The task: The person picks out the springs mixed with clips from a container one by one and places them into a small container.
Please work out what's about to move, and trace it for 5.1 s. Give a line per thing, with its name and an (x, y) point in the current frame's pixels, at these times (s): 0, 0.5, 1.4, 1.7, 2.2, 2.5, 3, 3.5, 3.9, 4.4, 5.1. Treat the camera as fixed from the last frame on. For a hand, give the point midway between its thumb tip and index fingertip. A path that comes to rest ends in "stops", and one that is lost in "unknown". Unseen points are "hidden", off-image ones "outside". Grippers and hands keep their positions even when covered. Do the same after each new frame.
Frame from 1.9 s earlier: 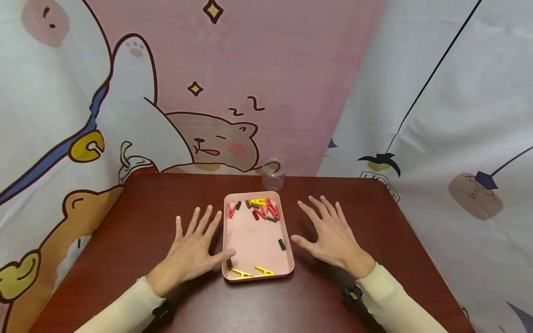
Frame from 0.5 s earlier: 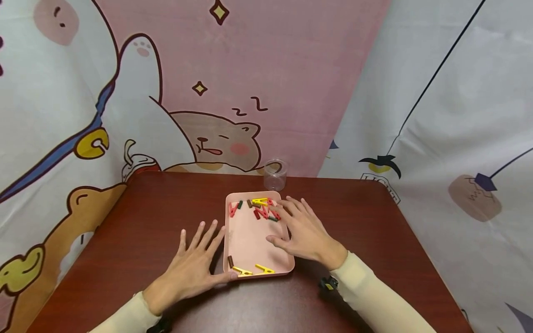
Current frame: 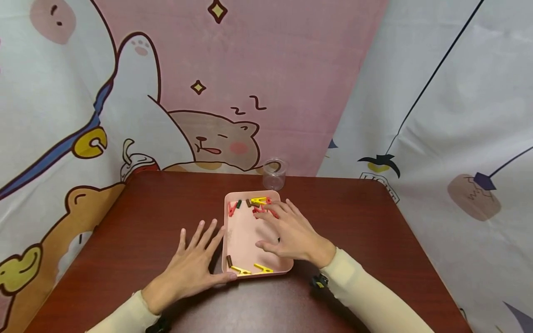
small brown spring: (229, 261) (229, 261) (229, 261) (229, 261) (229, 261) (227, 255) (229, 254) (232, 251) (234, 246) (240, 237) (254, 223)
right hand: (261, 230) (254, 234) (238, 251) (236, 252) (235, 258) (234, 259) (235, 256) (236, 253) (240, 250) (246, 240) (260, 225)

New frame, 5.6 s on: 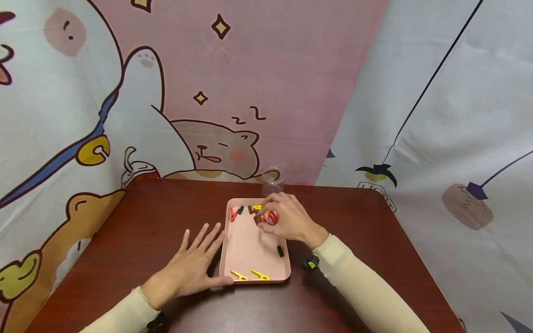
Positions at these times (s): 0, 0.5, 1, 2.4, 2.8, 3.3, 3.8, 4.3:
small brown spring: (258, 219) (269, 206) (274, 194) (278, 175) (277, 173) (276, 173) hidden hidden
right hand: (265, 222) (275, 209) (279, 197) (283, 178) (281, 176) (282, 174) stops

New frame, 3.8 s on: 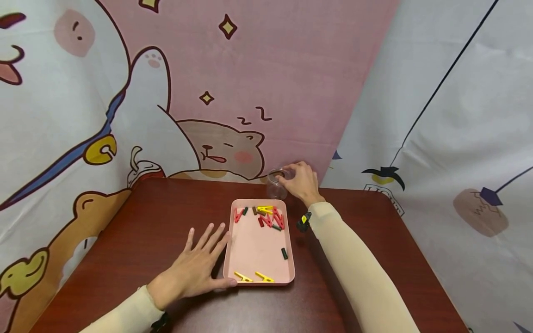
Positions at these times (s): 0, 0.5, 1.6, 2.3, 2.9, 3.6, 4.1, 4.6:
right hand: (286, 174) (286, 173) (287, 178) (282, 188) (279, 204) (280, 225) (281, 237) (284, 248)

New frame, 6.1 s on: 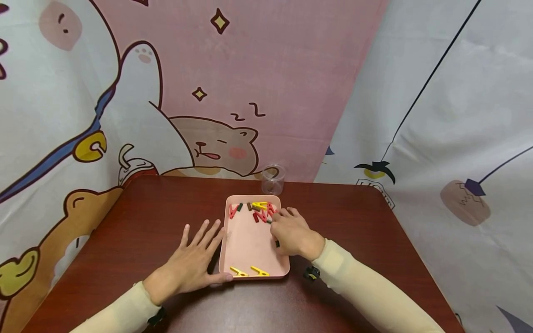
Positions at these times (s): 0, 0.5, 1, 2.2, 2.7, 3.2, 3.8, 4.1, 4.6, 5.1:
small dark green spring: (277, 243) (277, 240) (276, 235) (275, 223) (277, 214) (276, 210) (274, 207) (275, 203) (275, 194) (275, 187)
right hand: (283, 249) (282, 245) (282, 240) (280, 227) (281, 218) (280, 214) (281, 210) (281, 207) (281, 197) (280, 189)

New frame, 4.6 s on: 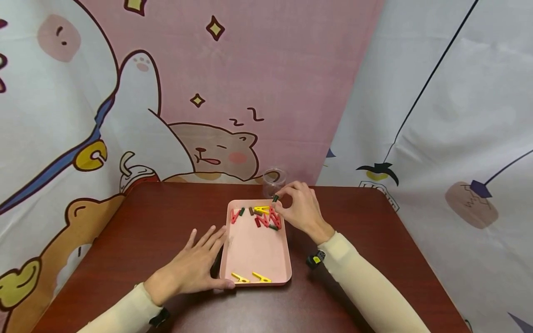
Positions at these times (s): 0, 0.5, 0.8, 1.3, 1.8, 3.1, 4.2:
small dark green spring: (276, 198) (275, 191) (276, 186) (276, 181) (276, 177) (275, 174) hidden
right hand: (281, 202) (281, 193) (282, 189) (282, 184) (281, 180) (280, 176) (284, 173)

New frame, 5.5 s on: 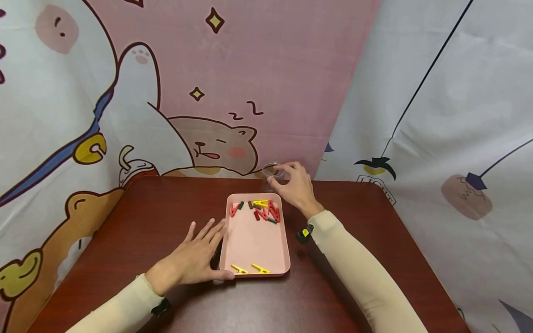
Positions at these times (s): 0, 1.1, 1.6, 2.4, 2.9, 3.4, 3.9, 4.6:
right hand: (277, 175) (266, 196) (263, 206) (261, 214) stops

